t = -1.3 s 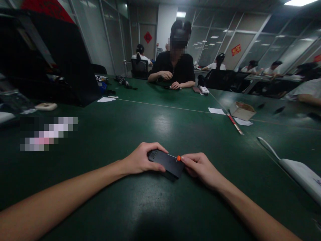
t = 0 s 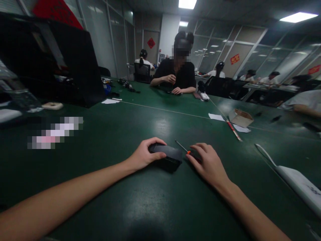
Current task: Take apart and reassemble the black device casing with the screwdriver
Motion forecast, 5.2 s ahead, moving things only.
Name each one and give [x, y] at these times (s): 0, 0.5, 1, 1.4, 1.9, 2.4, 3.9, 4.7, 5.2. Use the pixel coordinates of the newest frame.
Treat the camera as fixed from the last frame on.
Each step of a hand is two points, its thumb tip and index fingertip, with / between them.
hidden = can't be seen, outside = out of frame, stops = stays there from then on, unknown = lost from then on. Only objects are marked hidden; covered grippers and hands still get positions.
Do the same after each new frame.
orange and black screwdriver: [191, 154] [201, 157] stops
black casing body with green circuit board: [167, 157] [172, 156] [181, 156] [181, 158] [180, 160] [183, 153] [179, 149] [178, 151] [182, 153]
flat black casing cover: [167, 151] [165, 140] [158, 136] [162, 141] [163, 142] [164, 144] [170, 147] [171, 149] [174, 152]
left hand: [167, 154]/[166, 146] [155, 134]/[169, 145] [154, 134]/[162, 137] [159, 139]/[169, 144] [159, 140]/[167, 145] [163, 146]/[170, 141] [172, 158]/[172, 145] [174, 162]/[173, 140] [172, 161]/[176, 148]
right hand: [188, 156]/[189, 149] [172, 159]/[176, 151] [189, 143]/[173, 149] [184, 145]/[170, 148] [177, 154]/[170, 148] [189, 144]/[177, 145] [175, 154]/[185, 138] [178, 149]/[179, 141] [186, 148]/[185, 140]

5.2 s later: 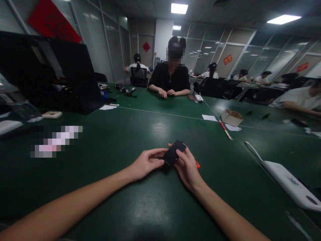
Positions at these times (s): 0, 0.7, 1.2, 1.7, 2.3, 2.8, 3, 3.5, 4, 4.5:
orange and black screwdriver: [197, 164] [197, 164] [197, 164] [197, 164] [197, 164] [197, 164] [197, 164] [181, 155] [174, 166] [174, 166]
black casing body with green circuit board: [175, 154] [162, 162] [161, 168] [166, 156] [156, 163] [157, 156] [156, 153] [149, 146] [146, 141] [146, 140]
flat black casing cover: [168, 154] [163, 154] [161, 159] [166, 153] [156, 160] [157, 153] [156, 150] [151, 145] [148, 140] [149, 139]
left hand: [166, 162]/[170, 150] [152, 146]/[159, 147] [150, 152]/[157, 156] [165, 136]/[170, 143] [160, 157]/[158, 142] [165, 171]/[167, 158] [160, 160]/[163, 153] [158, 160]/[153, 150] [154, 153]/[149, 146] [154, 151]/[150, 145]
right hand: [177, 150]/[177, 142] [169, 159]/[167, 155] [168, 158]/[162, 158] [170, 156]/[163, 156] [163, 166]/[157, 162] [156, 173]/[154, 157] [155, 178]/[153, 156] [186, 157]/[185, 154] [179, 165]/[178, 159] [178, 166]/[177, 159]

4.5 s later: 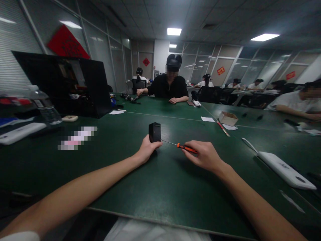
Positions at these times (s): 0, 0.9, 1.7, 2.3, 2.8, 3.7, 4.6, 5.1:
orange and black screwdriver: [182, 147] [179, 147] [179, 145] [178, 143] [178, 143] [176, 151] [177, 149] [176, 148]
right hand: [184, 151]/[183, 148] [180, 144]/[179, 152] [180, 146]/[180, 138] [185, 147]/[181, 138] [185, 148]/[179, 141] [176, 149]/[171, 153] [175, 151]/[172, 147] [175, 151]/[171, 148]

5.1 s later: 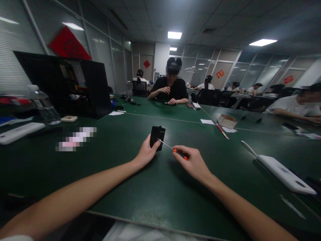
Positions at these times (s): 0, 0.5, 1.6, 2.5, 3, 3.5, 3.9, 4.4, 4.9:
orange and black screwdriver: [176, 151] [174, 152] [177, 152] [178, 152] [179, 150] [181, 150] [181, 151] [181, 151] [195, 151]
black casing body with green circuit board: [157, 138] [157, 137] [158, 139] [159, 139] [164, 147] [166, 152] [167, 156] [167, 158] [166, 161]
flat black casing cover: [160, 137] [161, 137] [162, 139] [162, 139] [168, 145] [166, 150] [166, 154] stops
left hand: [161, 140]/[160, 138] [161, 141]/[158, 134] [162, 143]/[160, 135] [162, 144]/[160, 135] [168, 149]/[167, 141] [162, 157]/[165, 142] [170, 161]/[172, 152] stops
right hand: [174, 153]/[171, 150] [175, 149]/[169, 150] [176, 153]/[174, 150] [178, 153]/[174, 150] [169, 159]/[175, 157] [173, 157]/[176, 156] [170, 159]/[176, 159] [170, 161]/[173, 159] [189, 155]/[198, 154]

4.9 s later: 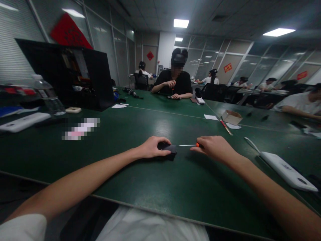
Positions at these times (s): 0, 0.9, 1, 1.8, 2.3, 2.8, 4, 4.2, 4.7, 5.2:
orange and black screwdriver: [198, 145] [175, 145] [175, 147] [185, 146] [195, 152] stops
black casing body with green circuit board: [168, 153] [168, 155] [168, 155] [168, 154] [170, 154] [176, 148] [178, 139] [177, 141] [176, 142] [176, 145]
flat black casing cover: [168, 149] [168, 150] [168, 151] [166, 140] [167, 142] [158, 132] [168, 138] [169, 140] [170, 141] [170, 143]
left hand: [170, 153]/[171, 146] [171, 156]/[175, 146] [171, 157]/[175, 148] [171, 145]/[172, 139] [172, 147]/[175, 139] [157, 127]/[165, 128] [170, 137]/[171, 133] [171, 139]/[171, 134] [172, 141]/[172, 135] [177, 147]/[176, 137]
right hand: [191, 149]/[200, 149] [179, 149]/[174, 148] [176, 151]/[172, 151] [185, 147]/[185, 145] [168, 161]/[168, 147] [182, 138]/[181, 133] [181, 136]/[182, 128] [179, 137]/[182, 128] [179, 138]/[181, 129] [176, 141]/[178, 130]

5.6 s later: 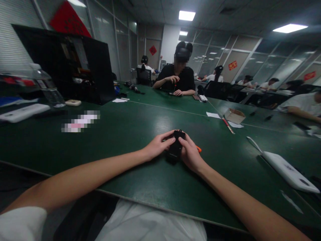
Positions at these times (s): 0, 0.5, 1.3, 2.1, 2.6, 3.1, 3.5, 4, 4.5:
orange and black screwdriver: [199, 149] [199, 149] [199, 149] [199, 149] [199, 149] [199, 149] [187, 142] [179, 140] [180, 140]
black casing body with green circuit board: [176, 146] [177, 145] [180, 142] [175, 148] [170, 137] [167, 135] [166, 132] [159, 124] [159, 123]
flat black casing cover: [170, 145] [172, 144] [177, 136] [176, 139] [170, 135] [168, 135] [168, 132] [162, 123] [161, 122]
left hand: [177, 139]/[178, 131] [177, 140]/[177, 132] [177, 156]/[182, 142] [176, 142]/[177, 145] [164, 125]/[168, 129] [176, 154]/[179, 141] [172, 146]/[170, 131] [165, 134]/[160, 126] [164, 132]/[160, 125]
right hand: [179, 137]/[178, 131] [179, 137]/[175, 132] [188, 130]/[181, 130] [180, 138]/[180, 138] [174, 143]/[173, 141] [171, 147]/[167, 141] [180, 142]/[184, 141] [177, 143]/[178, 142] [179, 142]/[178, 141]

